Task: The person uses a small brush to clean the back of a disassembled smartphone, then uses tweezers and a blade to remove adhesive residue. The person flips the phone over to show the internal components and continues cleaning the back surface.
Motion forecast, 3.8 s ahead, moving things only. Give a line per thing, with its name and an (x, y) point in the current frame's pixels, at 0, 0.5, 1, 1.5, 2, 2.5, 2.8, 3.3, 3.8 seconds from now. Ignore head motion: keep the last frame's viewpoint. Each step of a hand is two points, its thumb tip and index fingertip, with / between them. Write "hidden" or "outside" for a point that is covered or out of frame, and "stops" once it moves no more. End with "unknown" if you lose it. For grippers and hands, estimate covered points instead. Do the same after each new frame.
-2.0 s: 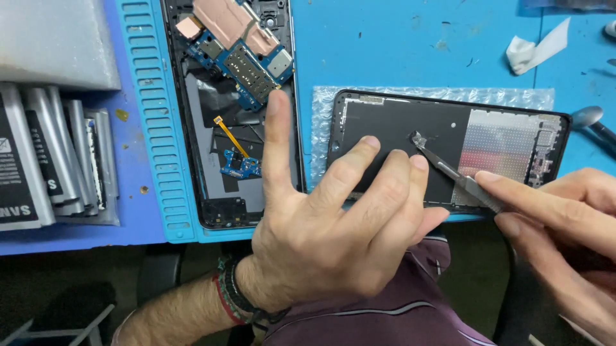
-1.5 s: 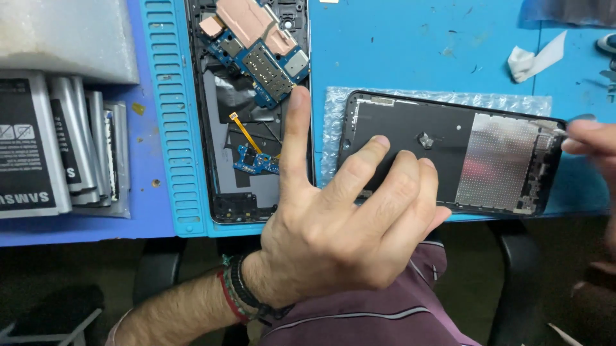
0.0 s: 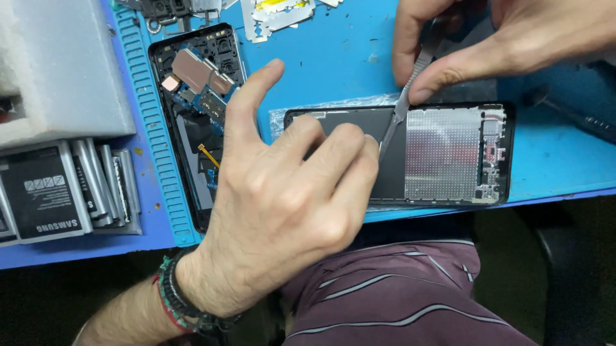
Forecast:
metal scalpel: (416, 72) (412, 80) (409, 86) (469, 90) (476, 124) (462, 118) (464, 115) (449, 118) (455, 117)
left hand: (347, 128)/(352, 153) (358, 135)/(350, 150) (335, 129)/(345, 138) (330, 267)/(296, 286) (313, 218)/(315, 185) (334, 201)/(328, 166) (339, 200)/(332, 160) (331, 199)/(327, 163) (332, 199)/(332, 161)

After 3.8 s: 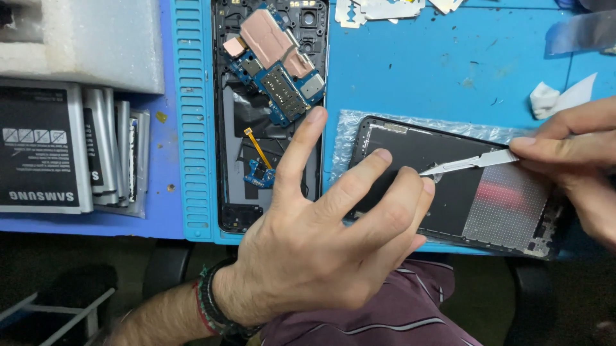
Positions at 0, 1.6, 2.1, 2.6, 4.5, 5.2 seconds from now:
black phone midframe with battery: (459, 185) (459, 184) (462, 184) (481, 205) (489, 191) (490, 194)
metal scalpel: (508, 156) (511, 148) (538, 148) (563, 149) hidden hidden
left hand: (424, 228)/(422, 184) (430, 229)/(425, 183) (430, 228)/(427, 183) (433, 162)/(430, 178) (484, 296)/(446, 170) (478, 294)/(467, 152)
right hand: (538, 152)/(510, 145) (529, 143)/(504, 138) unknown

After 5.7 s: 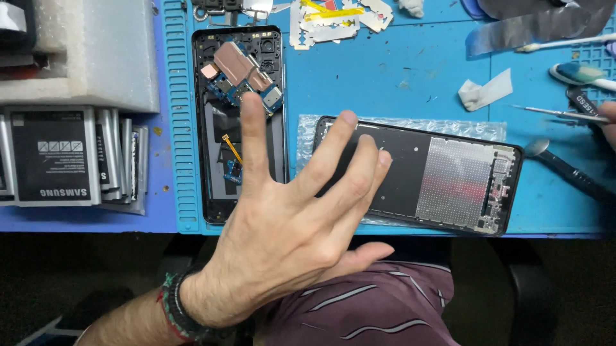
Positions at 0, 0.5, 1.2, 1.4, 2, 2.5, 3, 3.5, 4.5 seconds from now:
black phone midframe with battery: (412, 176) (410, 185) (400, 185) (398, 184) (420, 173) (431, 164) (430, 175) (467, 131) (465, 118)
metal scalpel: hidden (567, 107) (538, 121) (538, 121) (538, 121) (538, 121) (538, 121) (538, 121) hidden
left hand: (401, 244)/(381, 155) (381, 233)/(377, 115) (366, 226)/(345, 120) (363, 227)/(342, 122) (394, 218)/(331, 127) (379, 210)/(360, 150) (398, 217)/(393, 154) (377, 126)/(387, 127) (410, 151)/(375, 140)

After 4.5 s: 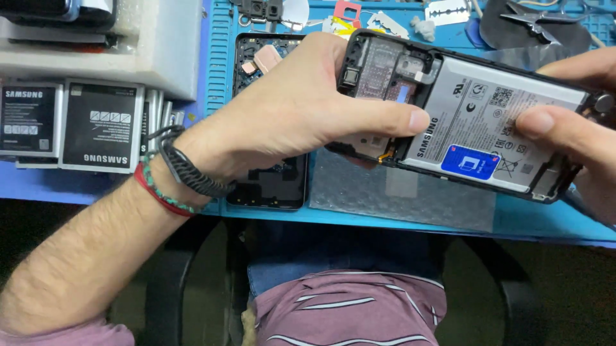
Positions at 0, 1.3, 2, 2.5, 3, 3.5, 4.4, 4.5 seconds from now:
black phone midframe with battery: (467, 115) (521, 189) (556, 199) (514, 95) (504, 101) (500, 153) (480, 139) (475, 142)
left hand: (428, 121)/(397, 117) (456, 142)/(457, 144) (469, 179)/(475, 162) (472, 104)/(468, 87) (459, 83)/(471, 86) (488, 100)/(478, 143) (473, 97)/(474, 104) (469, 98)/(471, 100)
right hand: (522, 121)/(526, 74) (495, 209)/(511, 137) (546, 240)/(486, 165) (496, 121)/(492, 72) (489, 102)/(477, 67) (521, 113)/(480, 92) (494, 107)/(472, 81) (490, 105)/(466, 83)

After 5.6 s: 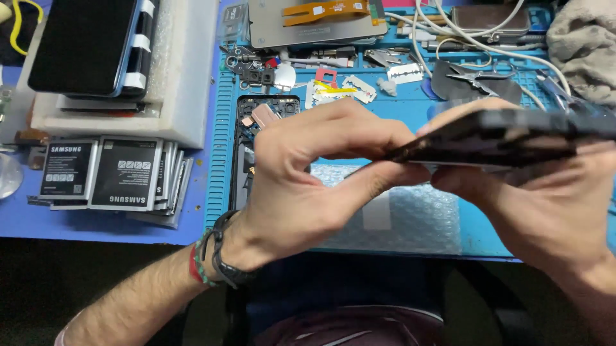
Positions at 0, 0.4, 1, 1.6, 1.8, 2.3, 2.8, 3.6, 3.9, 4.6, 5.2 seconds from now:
black phone midframe with battery: (491, 142) (452, 192) (442, 198) (443, 207) (439, 204) (433, 210) (433, 211) (452, 115) (415, 123) (412, 132) (422, 120)
left hand: (417, 166)/(419, 149) (395, 193)/(406, 193) (413, 216)/(418, 212) (413, 223)/(416, 224) (420, 226)/(416, 230) (402, 257)/(417, 250) (404, 255)/(419, 251) (456, 210)/(440, 154) (423, 134)/(413, 69) (397, 148)/(396, 89) (403, 152)/(406, 124)
right hand: (427, 178)/(435, 159) (478, 196)/(456, 164) (481, 216)/(448, 178) (484, 229)/(452, 188) (486, 225)/(447, 192) (468, 231)/(460, 213) (482, 253)/(450, 214) (459, 151)/(459, 180) (449, 123)/(428, 100) (413, 141)/(421, 101) (433, 128)/(446, 109)

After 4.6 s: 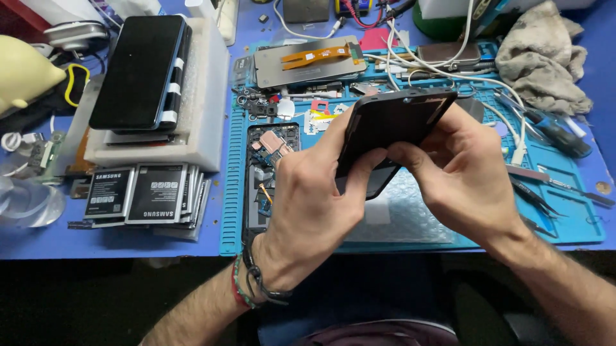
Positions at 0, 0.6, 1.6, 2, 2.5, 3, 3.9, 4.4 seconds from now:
black phone midframe with battery: (387, 139) (394, 131) (395, 126) (410, 119) (427, 125) (408, 132) (389, 141) (406, 142)
left hand: (375, 151)/(368, 108) (381, 154)/(380, 133) (387, 143)/(383, 145) (386, 144)/(385, 132) (397, 149)/(395, 130) (384, 155)/(384, 143) (383, 157)/(378, 144) (379, 156)/(376, 148)
right hand: (390, 149)/(392, 117) (405, 138)/(412, 122) (399, 138)/(399, 109) (400, 133)/(406, 119) (408, 141)/(419, 126) (403, 152)/(409, 132) (402, 159)/(408, 145) (397, 151)/(417, 139)

